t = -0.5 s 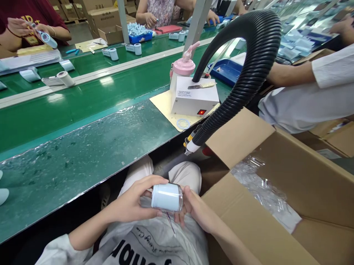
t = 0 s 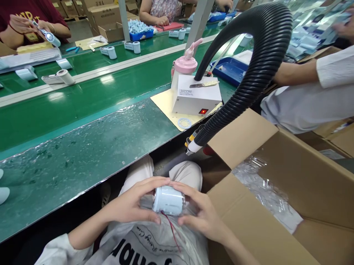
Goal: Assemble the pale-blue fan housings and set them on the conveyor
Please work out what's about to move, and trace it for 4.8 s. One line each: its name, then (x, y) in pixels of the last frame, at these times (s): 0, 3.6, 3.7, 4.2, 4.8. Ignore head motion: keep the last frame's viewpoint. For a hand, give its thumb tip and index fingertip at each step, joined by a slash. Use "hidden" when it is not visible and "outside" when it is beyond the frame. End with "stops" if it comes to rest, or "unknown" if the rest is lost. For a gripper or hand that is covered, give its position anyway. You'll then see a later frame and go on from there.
pale-blue fan housing: (168, 200) (124, 78) stops
pale-blue fan housing: hidden (143, 179) (155, 182) (159, 186) (163, 187)
clear plastic cover: hidden (268, 162) (255, 173) (173, 181) (176, 189)
left hand: (162, 228)/(172, 182) (146, 165)/(148, 167) (160, 168)/(160, 171) (164, 183)/(167, 182) (165, 204)/(173, 177)
right hand: (176, 222)/(171, 185) (258, 159)/(261, 160) (256, 176)/(245, 172) (174, 190)/(169, 188) (175, 179)/(181, 189)

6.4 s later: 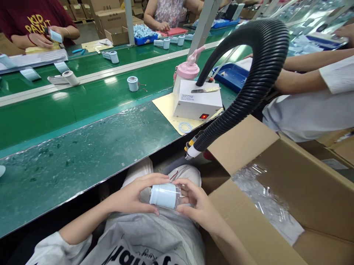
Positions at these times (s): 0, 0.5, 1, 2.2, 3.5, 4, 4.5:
pale-blue fan housing: (164, 196) (164, 199) (164, 202) (176, 195) (135, 88) stops
pale-blue fan housing: hidden hidden hidden hidden hidden outside (107, 191)
left hand: (160, 218)/(171, 181) (159, 221)/(171, 184) (159, 220)/(171, 190) (162, 215)/(171, 181) (95, 134)/(95, 127) outside (98, 177)/(109, 178)
right hand: (173, 207)/(171, 186) (177, 191)/(171, 194) (178, 181)/(162, 210) (173, 212)/(171, 192) unknown

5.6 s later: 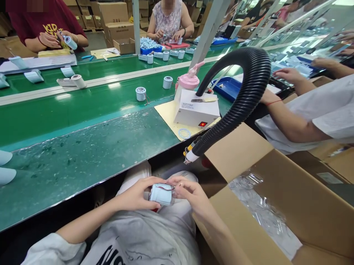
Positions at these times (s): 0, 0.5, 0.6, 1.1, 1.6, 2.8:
clear plastic cover: (172, 195) (174, 199) (174, 200) stops
left hand: (161, 209)/(167, 183) (161, 219)/(169, 182) (160, 220)/(169, 183) (159, 222)/(169, 184) (157, 222)/(168, 186) (159, 216)/(165, 182)
right hand: (173, 188)/(171, 195) (169, 213)/(168, 191) (170, 213)/(168, 191) (173, 203)/(169, 189) (173, 190)/(169, 194) (168, 214)/(165, 195)

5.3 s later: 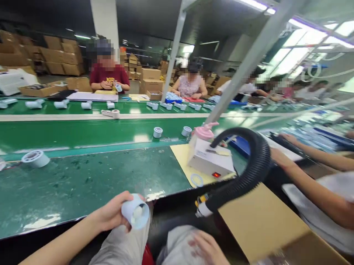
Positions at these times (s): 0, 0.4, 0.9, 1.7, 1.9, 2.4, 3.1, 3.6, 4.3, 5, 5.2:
pale-blue fan housing: (136, 212) (167, 237) (172, 244) (174, 247) (174, 247) (173, 250) (171, 254) (171, 260) (171, 253) (177, 260) (177, 262)
clear plastic cover: hidden (181, 253) (183, 253) (184, 260) (185, 261) (185, 264) outside outside outside outside hidden
left hand: (133, 200)/(140, 203) (171, 248)/(173, 232) outside/(178, 235) outside/(180, 233) outside/(180, 232) outside/(181, 236) outside/(180, 240) outside/(181, 244) outside/(174, 238) outside/(180, 240) outside/(180, 241)

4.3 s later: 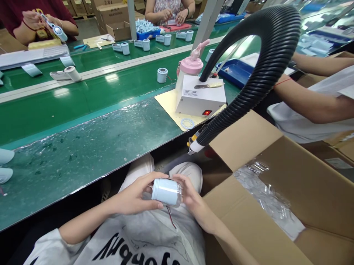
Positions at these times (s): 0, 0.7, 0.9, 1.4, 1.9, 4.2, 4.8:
pale-blue fan housing: (166, 191) (171, 195) (171, 196) (171, 205) (132, 91) (166, 75) (166, 75)
pale-blue fan housing: hidden hidden hidden hidden hidden (147, 170) (159, 181)
clear plastic cover: hidden hidden hidden hidden hidden (265, 176) (175, 170)
left hand: (165, 210)/(169, 178) (164, 217)/(174, 178) (163, 216)/(175, 178) (162, 224)/(176, 186) (137, 100)/(131, 87) (154, 154)/(153, 160) (166, 181)/(168, 181)
right hand: (183, 195)/(167, 179) (179, 210)/(170, 185) (176, 214)/(170, 189) (174, 219)/(170, 197) (254, 168)/(251, 169) (285, 181)/(268, 186) (182, 184)/(165, 171)

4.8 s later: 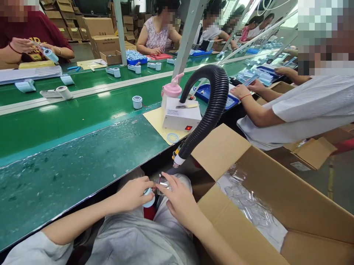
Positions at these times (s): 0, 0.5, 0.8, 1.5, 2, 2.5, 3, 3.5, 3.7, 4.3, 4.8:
pale-blue fan housing: (148, 197) (151, 196) (154, 201) (159, 204) (157, 209) (157, 208) (172, 175) (169, 173) (166, 187) (162, 209) (161, 212)
clear plastic cover: (164, 184) (165, 199) (167, 201) (171, 208) (171, 211) (171, 210) (180, 183) (177, 181) (176, 193) (177, 211) (174, 215)
left hand: (155, 196)/(157, 196) (159, 206)/(158, 186) (156, 218)/(163, 193) (158, 229)/(165, 189) (154, 233)/(165, 194) (153, 235)/(164, 195) (174, 174)/(175, 163) (169, 173)/(171, 163) (163, 198)/(166, 174) (156, 234)/(170, 196) (154, 235)/(168, 196)
right hand: (171, 198)/(155, 185) (157, 209)/(159, 207) (165, 197)/(166, 212) (167, 220)/(166, 201) (166, 224)/(164, 199) (169, 216)/(164, 198) (179, 185)/(177, 176) (175, 183)/(174, 173) (170, 202)/(172, 185) (174, 224)/(169, 199) (175, 208)/(168, 203)

